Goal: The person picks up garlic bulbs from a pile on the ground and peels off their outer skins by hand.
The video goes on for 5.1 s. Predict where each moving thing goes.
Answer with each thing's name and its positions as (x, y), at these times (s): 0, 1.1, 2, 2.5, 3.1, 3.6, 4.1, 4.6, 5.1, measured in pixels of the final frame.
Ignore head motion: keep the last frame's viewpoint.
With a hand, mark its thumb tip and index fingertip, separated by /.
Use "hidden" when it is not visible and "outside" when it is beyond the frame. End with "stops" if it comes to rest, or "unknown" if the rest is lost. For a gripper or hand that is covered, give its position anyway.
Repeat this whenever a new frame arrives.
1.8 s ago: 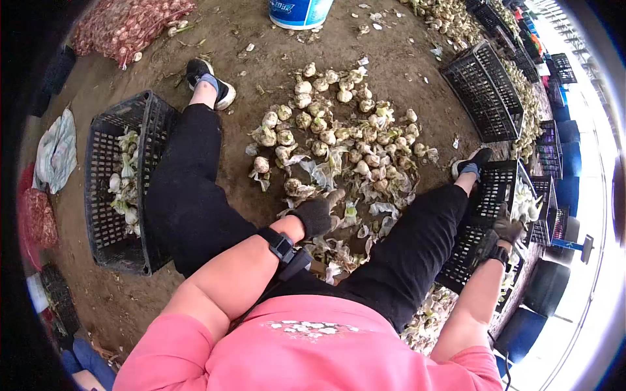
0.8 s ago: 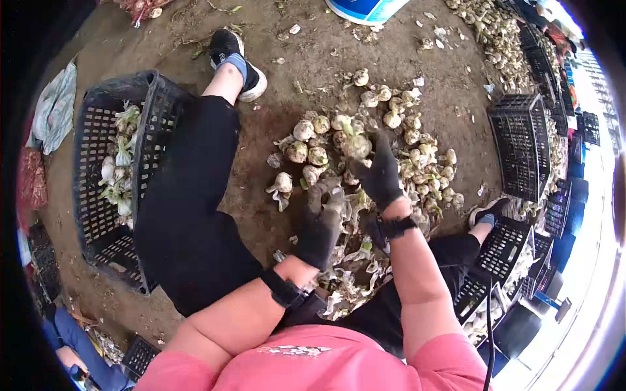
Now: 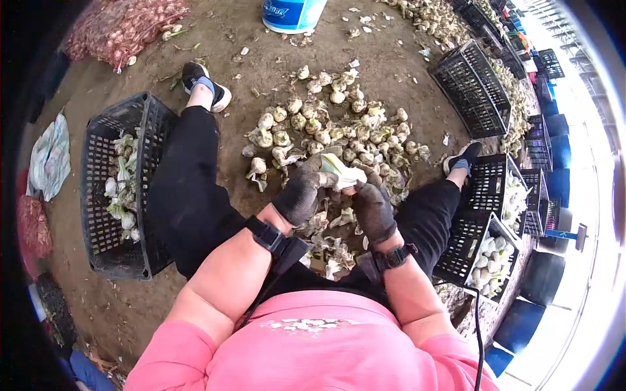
garlic bulb: (339, 174) (351, 183) (350, 184) (368, 202) hidden hidden hidden hidden hidden
garlic bulb: hidden hidden hidden hidden hidden (347, 118) (344, 173) (348, 177) (351, 185)
left hand: (333, 175)/(343, 155) (340, 187)/(344, 168) (338, 204)/(353, 166) (355, 220)/(362, 197) (337, 202)/(347, 187) (321, 159)/(324, 154) (334, 171)/(340, 156) (334, 187)/(356, 159) (328, 179)/(339, 176)
right hand: (356, 182)/(351, 166) (364, 183)/(360, 169) (361, 195)/(363, 196) (374, 199)/(373, 188) (393, 121)/(399, 111) (342, 124)/(350, 108) (346, 185)/(359, 159) (367, 162)/(349, 166) (368, 168)/(347, 169)

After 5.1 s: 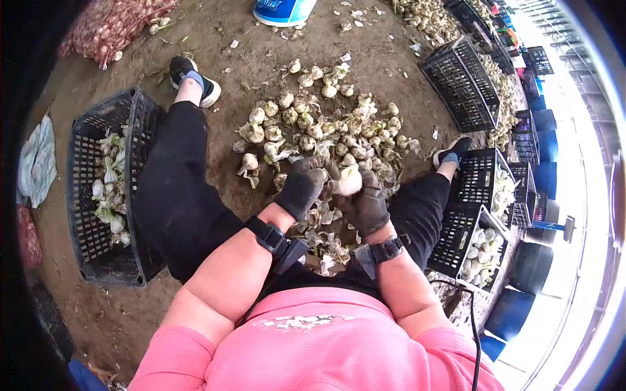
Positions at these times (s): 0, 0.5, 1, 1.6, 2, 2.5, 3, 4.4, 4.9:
garlic bulb: (349, 181) (316, 159) (353, 160) (350, 180) (344, 177) (344, 182) (352, 191) (364, 211) hidden
left hand: (326, 175)/(337, 172) (317, 175)/(312, 154) (316, 181)/(308, 162) (357, 186)/(357, 162) (344, 194)/(347, 159) (332, 195)/(345, 162) (344, 209)/(364, 171) (354, 217)/(364, 208) (351, 245)/(355, 235)
right hand: (367, 164)/(345, 165) (320, 196)/(332, 160) (352, 170)/(367, 146) (369, 183)/(372, 162) (354, 184)/(358, 176) (350, 184)/(356, 178) (356, 175)/(357, 173) (363, 214)/(369, 191) (470, 224)/(468, 215)

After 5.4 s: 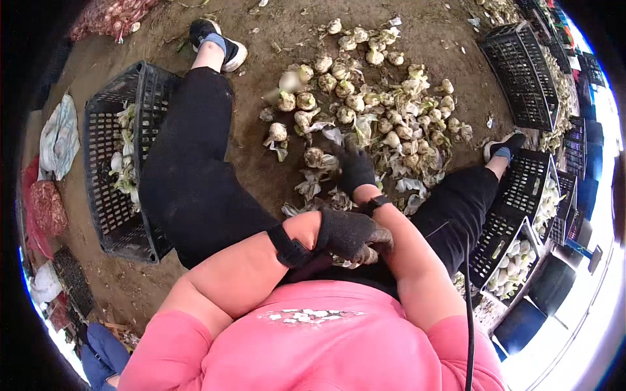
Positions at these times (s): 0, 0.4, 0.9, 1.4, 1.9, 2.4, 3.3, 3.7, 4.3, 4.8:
garlic bulb: (314, 156) (314, 156) (364, 158) (375, 168) (379, 174) (390, 174) (385, 179) (387, 174) (387, 180) (386, 173)
left hand: (370, 258)/(382, 252) (379, 232)/(389, 220) (364, 171)/(371, 145) (379, 174)/(390, 161) (375, 161)/(379, 156) (377, 172)/(384, 156) (368, 176)/(384, 153) (376, 174)/(387, 156) (383, 180)/(384, 169) (373, 172)/(382, 147)
right hand: (337, 169)/(336, 142) (341, 187)/(345, 170) (372, 165)/(372, 156) (413, 184)/(411, 170) (370, 189)/(391, 158) (376, 193)/(396, 165) (381, 192)/(388, 171) (387, 188)/(388, 167) (390, 190)/(389, 168) (385, 187)/(390, 166)

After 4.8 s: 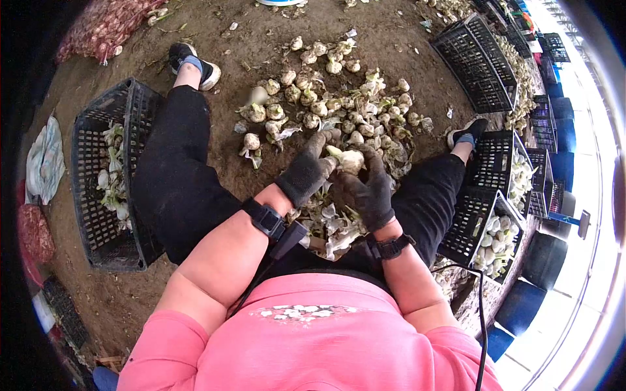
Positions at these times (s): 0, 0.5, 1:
garlic bulb: (351, 161) (353, 175) (363, 183)
left hand: (337, 157)/(342, 135) (343, 184)/(368, 150) (320, 159)/(316, 159)
right hand: (349, 168)/(352, 150) (353, 168)/(353, 156) (350, 178)/(355, 163)

